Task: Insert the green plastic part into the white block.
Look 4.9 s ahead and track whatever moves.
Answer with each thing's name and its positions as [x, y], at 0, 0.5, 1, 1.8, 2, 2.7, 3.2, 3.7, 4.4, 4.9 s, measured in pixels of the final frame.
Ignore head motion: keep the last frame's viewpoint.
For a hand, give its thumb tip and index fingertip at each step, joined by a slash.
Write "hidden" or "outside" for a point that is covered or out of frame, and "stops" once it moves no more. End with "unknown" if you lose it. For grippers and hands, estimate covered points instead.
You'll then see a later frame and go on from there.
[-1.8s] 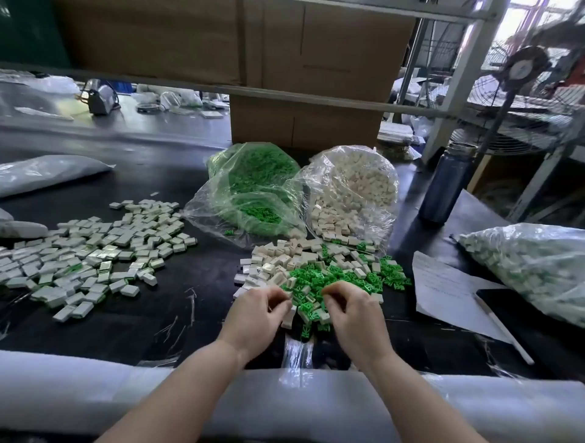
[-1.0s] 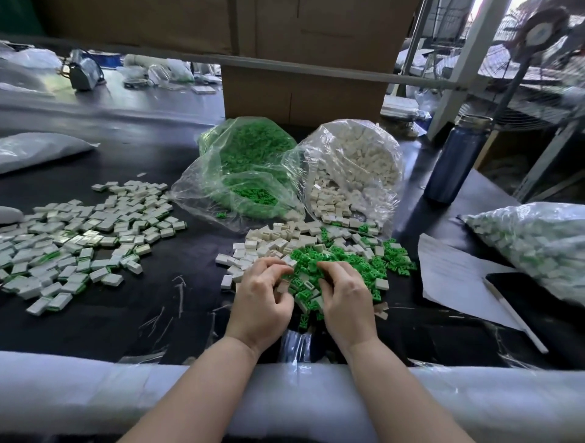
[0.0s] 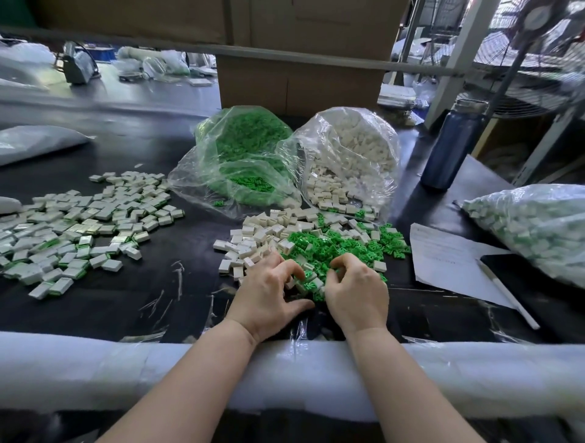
left hand: [316, 299]/[305, 276] [297, 285]/[300, 259] [282, 285]/[294, 265] [297, 273]/[295, 262] [298, 275]/[296, 261] [299, 275]/[302, 261] [294, 266]/[300, 259] [301, 278]/[308, 272] [299, 275]/[299, 269] [300, 269]/[300, 269]
right hand: [331, 264]/[330, 261] [333, 264]/[327, 254] [329, 265]/[332, 255] [319, 265]/[316, 269] [318, 264]/[317, 270] [321, 264]/[316, 259] [318, 262]/[313, 261] [314, 269]/[311, 272] [316, 265]/[313, 264] [310, 269]/[308, 267]

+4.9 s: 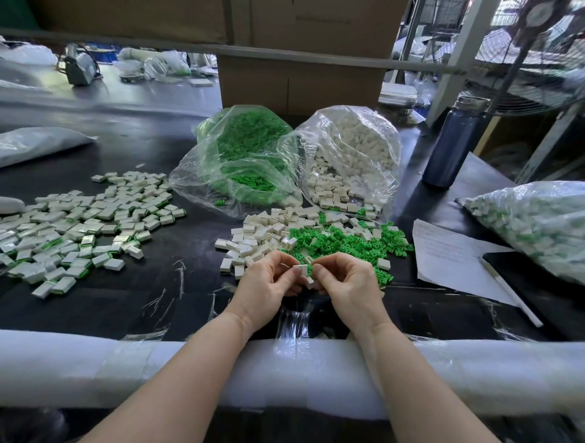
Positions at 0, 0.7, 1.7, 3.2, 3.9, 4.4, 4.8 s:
small white block: [302, 269] [303, 278] [300, 272] [302, 285] [304, 282] [300, 276] [302, 277]
small green plastic insert: [310, 269] [307, 276] [310, 271] [307, 282] stops
left hand: [301, 267]/[302, 267] [302, 273]/[307, 273] [305, 276]/[308, 268] [303, 280]/[308, 277] [305, 280]/[310, 279] [306, 279]/[307, 270] [303, 276]/[308, 281]
right hand: [311, 267]/[309, 265] [304, 278]/[311, 271] [311, 270]/[308, 268] [306, 281]/[308, 290] [303, 280]/[307, 289] [309, 271]/[307, 271] [309, 272]/[308, 279]

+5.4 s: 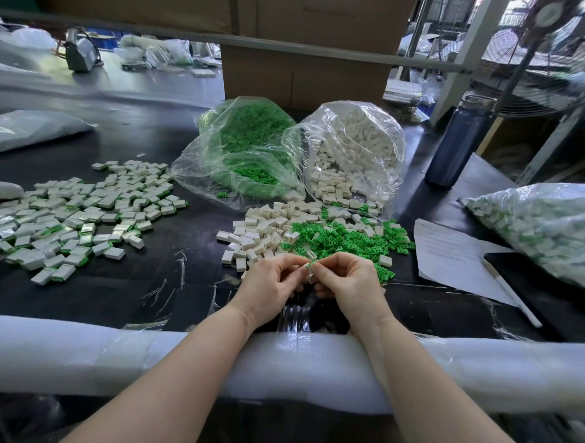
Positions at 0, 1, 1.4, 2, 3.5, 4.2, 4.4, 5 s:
left hand: [307, 269]/[315, 264] [311, 268]/[315, 264] [312, 272]/[316, 266] [312, 273]/[316, 267] [316, 282]/[322, 275] stops
right hand: [307, 267]/[310, 271] [306, 255]/[296, 268] [302, 263]/[295, 266] [306, 259]/[296, 271] [302, 270]/[295, 275] [302, 271]/[296, 277] stops

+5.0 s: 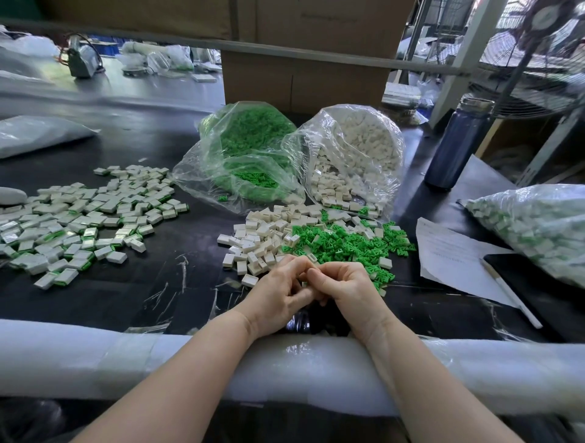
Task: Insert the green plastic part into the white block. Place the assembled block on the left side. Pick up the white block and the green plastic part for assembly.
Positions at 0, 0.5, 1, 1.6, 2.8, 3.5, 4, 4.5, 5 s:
small white block: hidden [302, 272] [310, 279] hidden [213, 257] stops
small green plastic insert: hidden [306, 270] hidden hidden [221, 256] stops
left hand: [317, 286]/[321, 280] [310, 275]/[314, 267] [313, 281]/[310, 262] [242, 240]/[244, 234] [299, 270]/[297, 261] [300, 275]/[299, 266] [303, 270]/[303, 262] [303, 271]/[307, 266] [303, 274]/[311, 271]
right hand: [304, 272]/[298, 283] [311, 266]/[309, 262] [308, 268]/[310, 273] [319, 263]/[323, 270] [304, 271]/[309, 266] [311, 270]/[315, 271] [311, 270]/[314, 270] [309, 272]/[308, 272] [308, 276]/[311, 271]

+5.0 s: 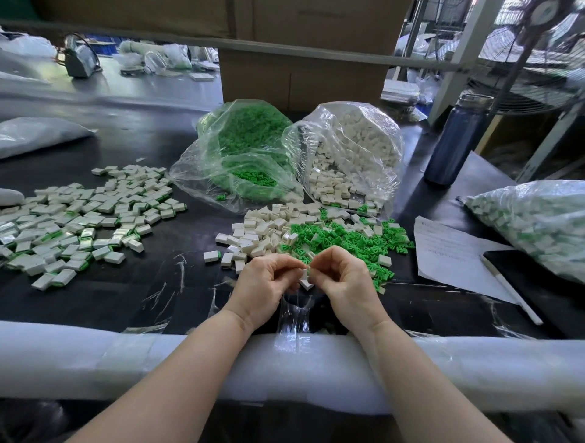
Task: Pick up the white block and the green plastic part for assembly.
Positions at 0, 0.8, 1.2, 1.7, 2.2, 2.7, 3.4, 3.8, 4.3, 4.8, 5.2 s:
small white block: [303, 273] [304, 284] [305, 286] [304, 273] [305, 273] [307, 276] [311, 269] [305, 271] stops
small green plastic insert: [308, 269] [309, 281] [310, 283] [312, 268] [309, 273] [309, 275] hidden hidden hidden [309, 271] hidden
left hand: [302, 273]/[310, 269] [304, 281]/[310, 277] [304, 281]/[310, 279] [307, 278]/[314, 258] [305, 271]/[308, 275] [307, 272]/[307, 277] [301, 264]/[309, 251] [307, 278]/[307, 265] [307, 271]/[312, 263] [304, 273]/[310, 269] [309, 274]/[316, 267]
right hand: [306, 274]/[310, 269] [306, 288]/[309, 280] [307, 289]/[309, 280] [310, 273]/[313, 269] [308, 272]/[308, 276] [309, 273]/[309, 279] [316, 262]/[317, 270] [311, 265]/[313, 276] [309, 267]/[311, 271] [311, 260]/[306, 263] [302, 266]/[297, 276]

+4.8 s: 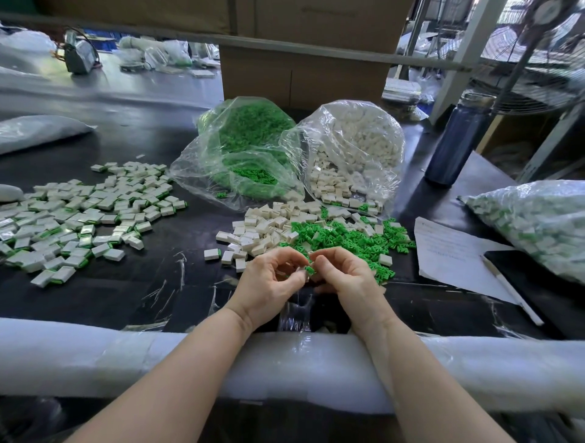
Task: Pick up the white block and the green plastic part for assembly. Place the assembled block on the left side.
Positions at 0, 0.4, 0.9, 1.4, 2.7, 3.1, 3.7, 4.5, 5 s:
left hand: [305, 272]/[311, 268] [310, 273]/[317, 266] [312, 278]/[320, 268] [312, 282]/[322, 272] [310, 281]/[317, 274] [316, 284]/[319, 277] [315, 272]/[318, 269] [287, 248]/[287, 234] [226, 249]/[218, 236]
right hand: [312, 259]/[306, 261] [302, 265]/[298, 275] [301, 267]/[299, 274] [302, 271]/[294, 278] [303, 270]/[297, 279] [305, 272]/[301, 283] [308, 258]/[295, 269] [315, 261]/[320, 263] [321, 261]/[323, 267]

